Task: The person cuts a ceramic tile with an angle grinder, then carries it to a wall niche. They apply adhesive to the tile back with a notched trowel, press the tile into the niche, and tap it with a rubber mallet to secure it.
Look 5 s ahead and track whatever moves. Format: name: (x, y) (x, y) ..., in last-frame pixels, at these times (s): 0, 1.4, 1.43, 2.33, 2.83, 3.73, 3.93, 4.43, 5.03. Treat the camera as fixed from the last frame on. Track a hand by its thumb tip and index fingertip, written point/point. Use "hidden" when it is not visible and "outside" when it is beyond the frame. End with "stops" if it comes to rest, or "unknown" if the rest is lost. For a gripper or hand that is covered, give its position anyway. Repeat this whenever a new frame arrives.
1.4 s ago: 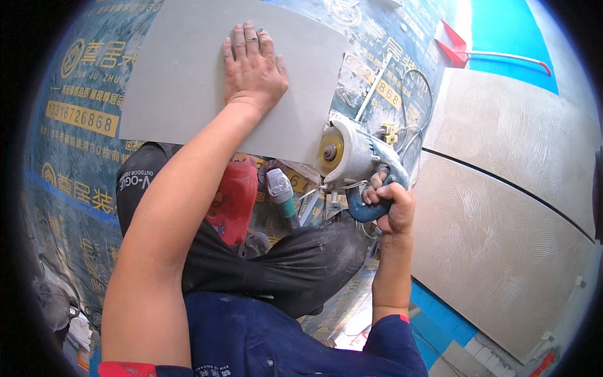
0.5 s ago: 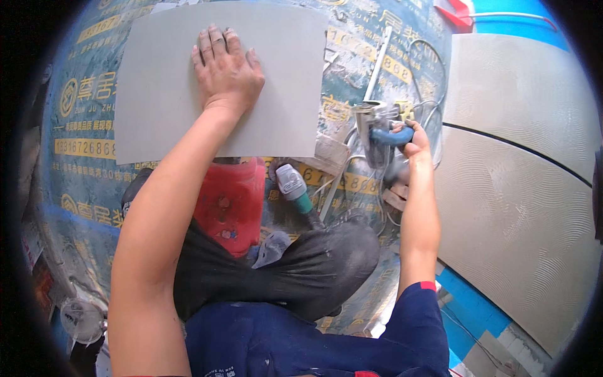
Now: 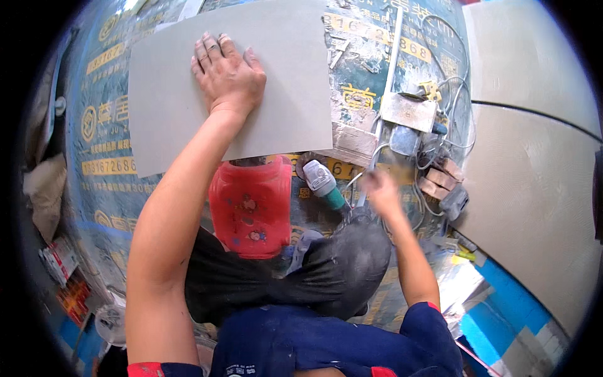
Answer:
grey ceramic tile: (236, 85) (235, 86) (233, 88) (221, 99) (226, 104) (227, 105) (229, 103) (229, 92) (227, 89)
green and silver angle grinder: (328, 190) (375, 187) (372, 187) (329, 194) (326, 189) (330, 187) (334, 167) (345, 132) (359, 104)
left hand: (248, 51)/(221, 35) (298, 134)/(305, 101) (294, 132)/(302, 101) (237, 156)/(245, 121) (233, 159)/(247, 122) (238, 158)/(247, 123) (239, 155)/(247, 123) (237, 147)/(247, 127) (243, 153)/(247, 131)
right hand: (361, 186)/(372, 173) (368, 196)/(369, 178) (366, 196)/(367, 178) (328, 211)/(333, 183) (327, 203)/(331, 173) (332, 203)/(336, 173) (332, 193)/(339, 163) (340, 162)/(346, 130) (352, 129)/(358, 103)

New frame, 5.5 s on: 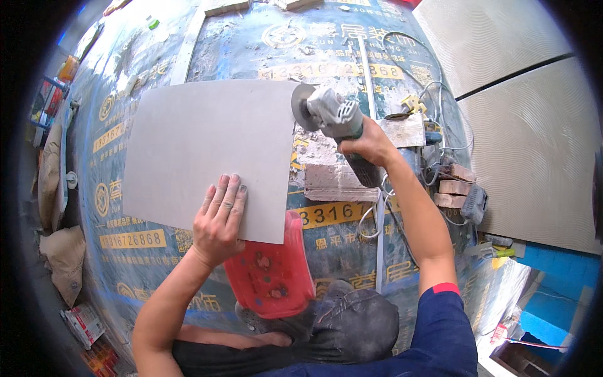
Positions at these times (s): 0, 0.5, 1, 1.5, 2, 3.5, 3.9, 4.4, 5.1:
green and silver angle grinder: (343, 127) (346, 128) (335, 179) (332, 218) (325, 217) (332, 139) (388, 211) (382, 219) (419, 239)
left hand: (237, 217)/(241, 189) (234, 210)/(241, 188) (232, 209)/(240, 187) (233, 210)/(241, 186) (234, 214)/(238, 185) (220, 218)/(231, 190) (307, 291)/(312, 272) (362, 287)/(359, 268) (319, 230)/(337, 217)
right hand: (340, 150)/(338, 125) (342, 154)/(344, 128) (340, 209)/(339, 175) (339, 243)/(337, 211) (328, 242)/(324, 209) (331, 146)/(324, 140) (396, 207)/(375, 205) (389, 219)/(372, 210) (404, 249)/(408, 245)

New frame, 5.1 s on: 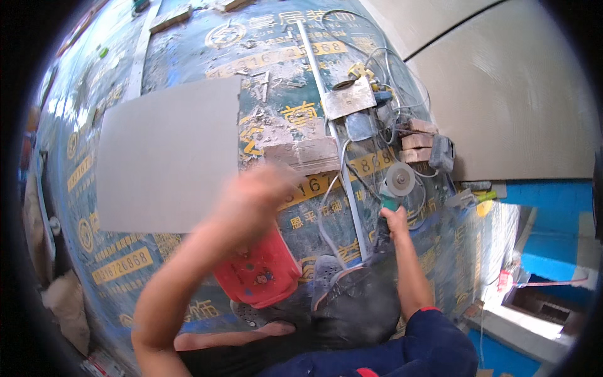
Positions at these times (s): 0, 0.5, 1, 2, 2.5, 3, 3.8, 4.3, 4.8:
grey ceramic tile: (171, 158) (171, 158) (171, 158) (161, 172) (238, 130) hidden hidden hidden hidden
left hand: (279, 201)/(293, 185) (239, 120)/(222, 85) (264, 241)/(260, 185) (159, 228)/(172, 229) (214, 201)/(205, 202) unknown
right hand: (381, 211)/(384, 207) (392, 205)/(398, 194) (389, 207)/(404, 194) (240, 104)/(249, 82) (275, 73)/(281, 67) unknown

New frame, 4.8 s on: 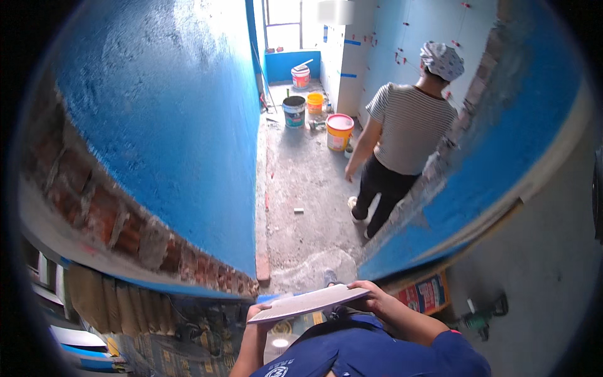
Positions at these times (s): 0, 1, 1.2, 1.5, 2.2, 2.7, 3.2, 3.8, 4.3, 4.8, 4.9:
grey ceramic tile: (309, 303) (267, 132) (275, 110) (272, 94) (280, 51) (293, 30) (301, 23) (317, 14) (327, 14) stops
left hand: (268, 303)/(281, 303) (245, 149)/(252, 154) (255, 125)/(262, 129) (250, 117)/(256, 117) (267, 60)/(270, 60) (278, 33)/(278, 33) (291, 25)/(291, 24) (308, 20)/(307, 19) (318, 17)/(318, 18) (324, 15)/(322, 16) (324, 14)/(323, 16)
right hand: (349, 285)/(338, 291) (287, 122)/(284, 127) (294, 104)/(290, 109) (284, 83)/(282, 87) (293, 51)/(292, 53) (308, 28)/(306, 28) (309, 22)/(313, 21) (325, 11)/(326, 11) (335, 10)/(338, 11) (339, 9)/(343, 10) (340, 9)/(343, 11)

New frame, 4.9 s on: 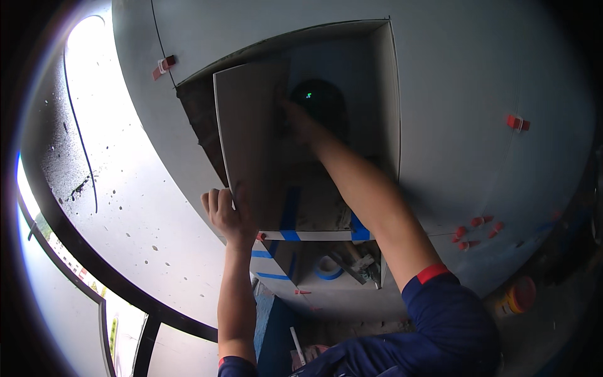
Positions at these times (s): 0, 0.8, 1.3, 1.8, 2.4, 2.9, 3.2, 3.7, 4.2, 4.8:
grey ceramic tile: (252, 143) (245, 137) (239, 137) (226, 145) (225, 146) (227, 144) (235, 147) (236, 150) (226, 145) (233, 143)
left hand: (239, 185)/(237, 200) (238, 165)/(235, 177) (233, 162)/(230, 175) (225, 167)/(215, 170) (225, 172)/(217, 169) (230, 183)/(216, 169) (231, 182)/(217, 166) (236, 180)/(220, 166) (233, 188)/(217, 173) (232, 184)/(218, 169)
right hand: (278, 92)/(272, 102) (266, 88)/(261, 91) (254, 90)/(257, 93) (239, 99)/(250, 101) (234, 113)/(245, 113) (249, 162)/(255, 167) (247, 155)/(259, 158) (247, 158)/(260, 151) (245, 163)/(253, 162) (268, 143)/(281, 134)

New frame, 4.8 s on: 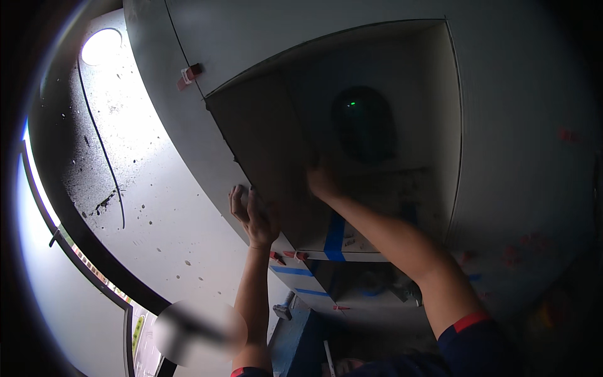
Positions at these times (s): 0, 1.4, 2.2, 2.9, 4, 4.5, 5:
grey ceramic tile: (269, 160) (281, 193) (281, 193) (281, 193) (270, 176) (275, 176) (279, 169)
teal and black tile suction cup tool: (363, 124) (365, 120) (339, 212) (374, 278) (371, 283) stops
left hand: (268, 204)/(253, 188) (270, 199)/(256, 183) (271, 201)/(255, 185) (275, 200)/(260, 184) (276, 210)/(250, 192) (277, 211)/(254, 190) (286, 206)/(264, 191)
right hand: (306, 159)/(319, 148) (349, 128)/(364, 120) (334, 194)/(344, 192) (376, 255)/(381, 247) (238, 143)/(249, 142) (234, 143)/(249, 144) (240, 140)/(252, 124)

